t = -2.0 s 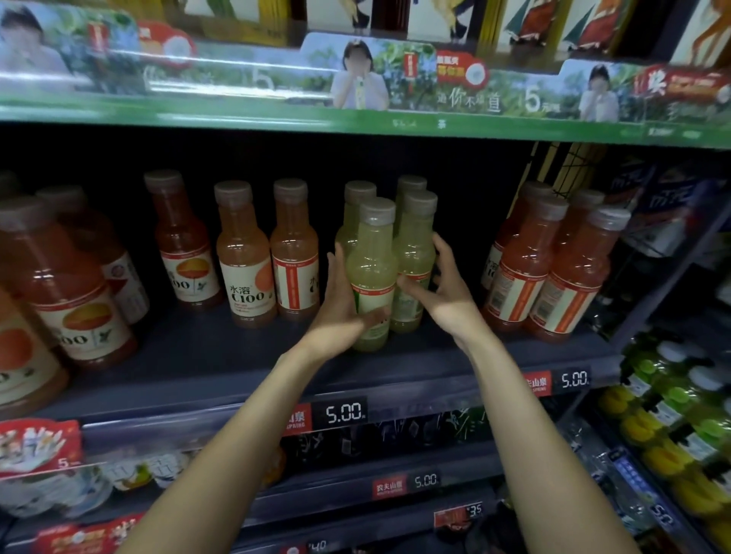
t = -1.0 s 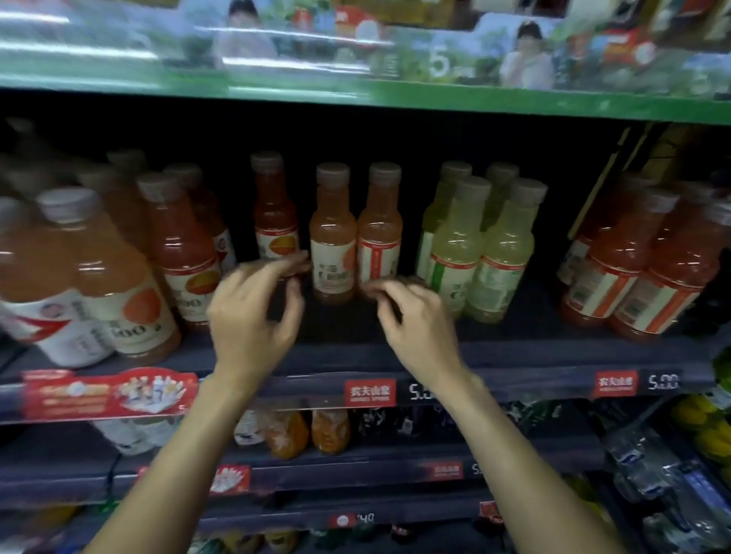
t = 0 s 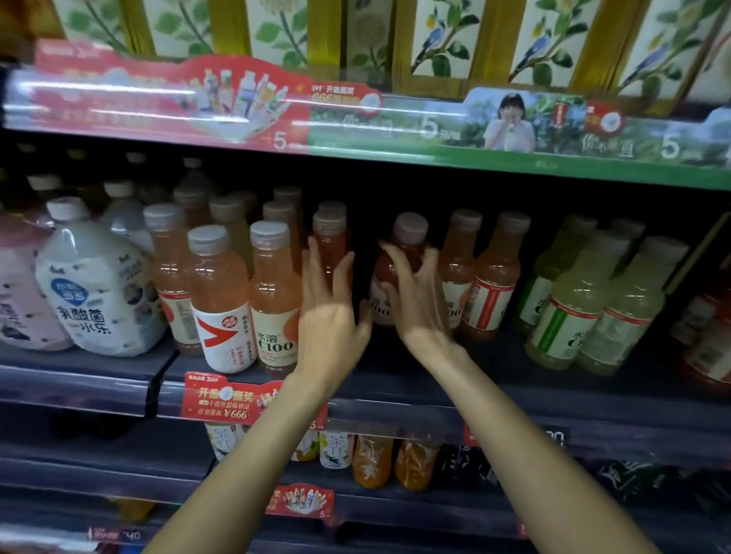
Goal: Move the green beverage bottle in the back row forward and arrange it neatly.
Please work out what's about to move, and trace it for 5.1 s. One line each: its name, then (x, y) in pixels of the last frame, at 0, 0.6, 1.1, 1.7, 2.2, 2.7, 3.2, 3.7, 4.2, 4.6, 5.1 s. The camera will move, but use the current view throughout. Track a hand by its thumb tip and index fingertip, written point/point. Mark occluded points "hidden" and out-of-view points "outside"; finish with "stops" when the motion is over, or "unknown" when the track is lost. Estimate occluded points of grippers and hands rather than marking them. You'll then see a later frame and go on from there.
red C100 bottle: (330, 246) (358, 283) (597, 339) (722, 307) (697, 301) (716, 301) (713, 301) outside (686, 328) stops
red C100 bottle: (400, 268) (411, 296) outside outside outside outside outside outside outside stops
pink C100 bottle: (275, 299) (275, 299) (275, 299) (275, 299) (275, 299) (275, 299) (275, 299) (275, 299) (275, 299) (275, 298) (369, 304)
left hand: (357, 311)/(346, 252) (383, 298)/(339, 241) (633, 384)/(589, 303) outside/(705, 284) (723, 315)/(682, 269) outside/(689, 278) (730, 344)/(688, 280) outside (370, 331)/(366, 302) (248, 312)/(201, 280) (312, 295)/(294, 244)
right hand: (386, 277)/(382, 238) (387, 325)/(425, 266) (711, 405)/outside outside outside outside outside outside (446, 356)/(439, 332) (269, 315)/(295, 249) (346, 313)/(386, 263)

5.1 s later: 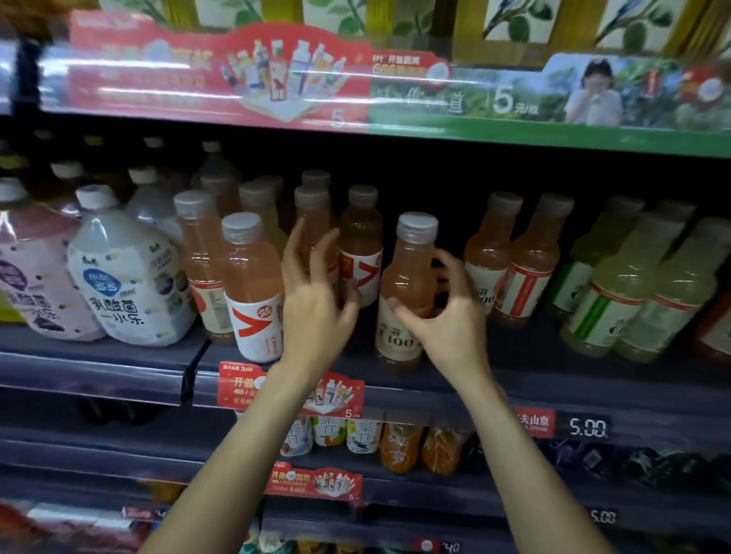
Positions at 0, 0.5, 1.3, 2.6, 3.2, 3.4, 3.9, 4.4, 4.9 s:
pink C100 bottle: (407, 291) (429, 293) (529, 293) (504, 287) stops
pink C100 bottle: (315, 234) (343, 251) (448, 277) (458, 262) stops
vitamin water bottle with red V label: (252, 290) (252, 290) (252, 290) (252, 290) (264, 284) (270, 284) (349, 267) (375, 249) (375, 249)
vitamin water bottle with red V label: (361, 246) (361, 246) (361, 246) (361, 246) (359, 249) (361, 256) (388, 240) (404, 217) (404, 217)
green C100 bottle: (263, 208) (263, 208) (263, 208) (263, 208) (263, 208) (263, 208) (263, 208) (263, 208) (264, 226)
green C100 bottle: (315, 179) (315, 179) (315, 179) (315, 179) (315, 179) (315, 179) (315, 179) (315, 179) (306, 224)
left hand: (348, 283)/(331, 230) (363, 280)/(321, 219) (456, 301)/(432, 248) (286, 293)/(269, 265) (290, 302)/(227, 247) (299, 300)/(236, 245) (362, 283)/(322, 230) (287, 278)/(283, 240) (285, 252)/(243, 209)
right hand: (387, 301)/(427, 249) (406, 304)/(450, 246) (496, 294)/(545, 273) (385, 287)/(395, 257) (334, 268)/(375, 227) (338, 274)/(379, 232) (365, 295)/(396, 237) (356, 286)/(347, 237) (307, 231)/(317, 203)

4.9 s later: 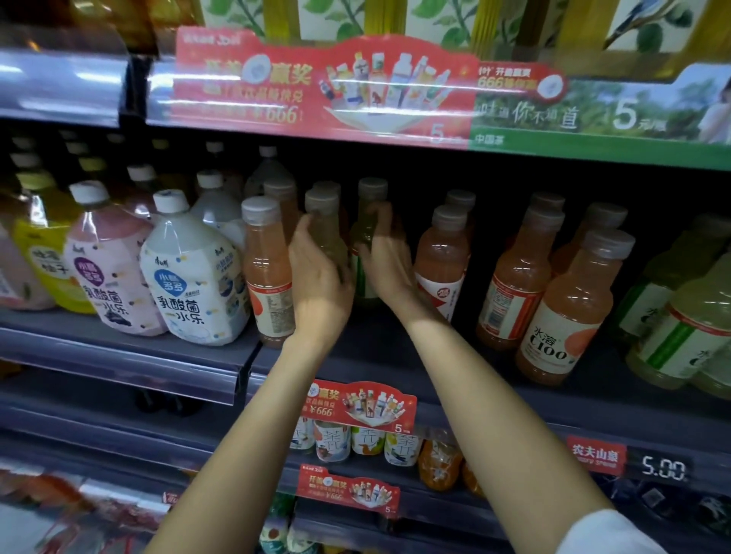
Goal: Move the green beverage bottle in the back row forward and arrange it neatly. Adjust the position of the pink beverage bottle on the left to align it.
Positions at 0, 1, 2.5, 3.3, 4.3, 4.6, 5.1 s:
vitamin water bottle with red V label: hidden (326, 234) (326, 234) (326, 234) (336, 241) (378, 241) (384, 245)
green C100 bottle: (326, 234) (369, 274) (701, 329) (669, 353) stops
green C100 bottle: (369, 234) (429, 300) outside outside stops
left hand: (341, 260)/(303, 216) (392, 306)/(346, 250) outside/(656, 285) (394, 310)/(395, 287) (300, 290)/(247, 229) (300, 291)/(246, 229) (295, 292)/(237, 232)
right hand: (362, 239)/(373, 211) (395, 331)/(446, 285) outside (539, 346)/(520, 335) (324, 246)/(355, 187) (355, 248)/(379, 197) (289, 263)/(305, 212)

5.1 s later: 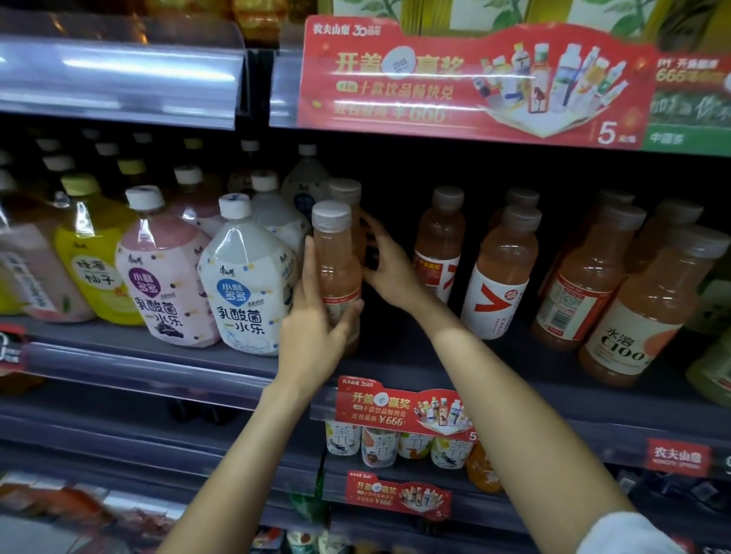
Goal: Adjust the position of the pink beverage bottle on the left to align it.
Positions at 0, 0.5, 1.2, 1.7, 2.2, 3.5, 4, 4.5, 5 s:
vitamin water bottle with red V label: (501, 274) (501, 274) (501, 274) (501, 274) (501, 274) (488, 262) (421, 273) stops
vitamin water bottle with red V label: (520, 200) (520, 200) (520, 200) (520, 200) (520, 200) (520, 200) (520, 200) (486, 239) (463, 260)
vitamin water bottle with red V label: (437, 246) (437, 246) (437, 246) (437, 246) (437, 246) (436, 250) (364, 250) (361, 247) (358, 264)
pink C100 bottle: (336, 274) (341, 276) (539, 315) (623, 322) (588, 303) (579, 299) stops
pink C100 bottle: (351, 217) (407, 280) (699, 361) outside (714, 312) (670, 296) stops
left hand: (359, 298)/(303, 237) (371, 302)/(313, 242) (576, 361)/(532, 272) (698, 358)/(602, 280) (631, 333)/(561, 262) (454, 252)/(440, 225) (440, 266)/(376, 218) (440, 276)/(395, 236) (356, 244)/(337, 228)
right hand: (344, 266)/(357, 213) (373, 319)/(414, 264) (620, 395)/(687, 343) outside (666, 329)/outside (468, 291)/(525, 245) (483, 269)/(492, 230) (483, 236)/(478, 215) (481, 255)/(488, 243)

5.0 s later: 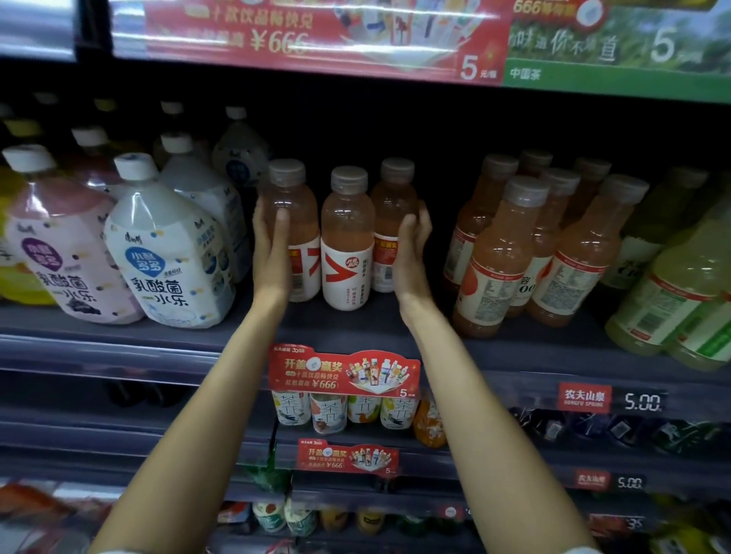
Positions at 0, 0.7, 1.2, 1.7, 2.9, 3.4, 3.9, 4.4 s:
vitamin water bottle with red V label: (347, 240) (361, 250) (385, 263) (389, 265) (384, 262) (342, 267) (317, 225) (272, 183)
vitamin water bottle with red V label: (393, 224) (340, 183) (368, 192) (359, 207) stops
vitamin water bottle with red V label: (290, 232) (307, 241) (327, 253) (329, 256) (276, 263) stops
left hand: (283, 210)/(265, 194) (281, 214)/(309, 218) (296, 226)/(304, 211) (320, 277)/(290, 248) (299, 299)/(267, 248) (289, 319)/(260, 262) (289, 319)/(261, 261) (288, 283)/(265, 233)
right hand: (409, 218)/(420, 207) (403, 208)/(369, 210) (431, 232)/(418, 221) (404, 317)/(409, 284) (363, 284)/(424, 248) (334, 269)/(372, 213) (310, 227)/(329, 192) (316, 209)/(302, 200)

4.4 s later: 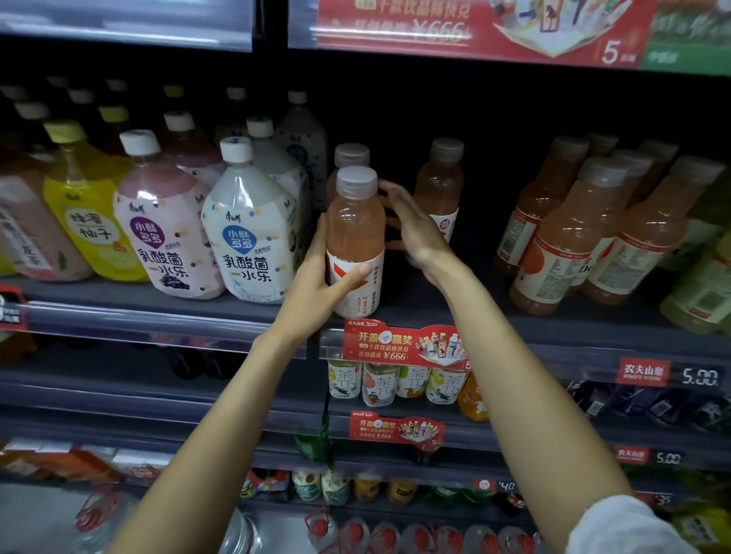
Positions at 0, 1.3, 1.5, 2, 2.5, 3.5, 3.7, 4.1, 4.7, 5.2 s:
vitamin water bottle with red V label: (348, 166) (361, 175) stops
vitamin water bottle with red V label: (437, 196) (431, 227) (424, 241) (419, 248) (426, 250) stops
pink C100 bottle: (564, 240) (564, 240) (564, 240) (564, 240) (564, 240) (564, 240) (567, 237) (549, 251) (496, 246) (495, 244)
left hand: (373, 260)/(340, 214) (379, 295)/(338, 232) (378, 292)/(336, 229) (377, 293)/(338, 229) (377, 294)/(338, 227) (545, 302)/(544, 254) (576, 292)/(529, 228) (549, 308)/(514, 253) (511, 303)/(464, 249) (519, 299)/(466, 246)
right hand: (390, 190)/(372, 182) (413, 254)/(462, 197) (402, 270)/(461, 206) (398, 278)/(457, 210) (403, 278)/(464, 214) (613, 276)/(624, 254) (595, 273)/(597, 257) (554, 273)/(559, 233) (499, 268)/(506, 227) (586, 245)/(583, 220)

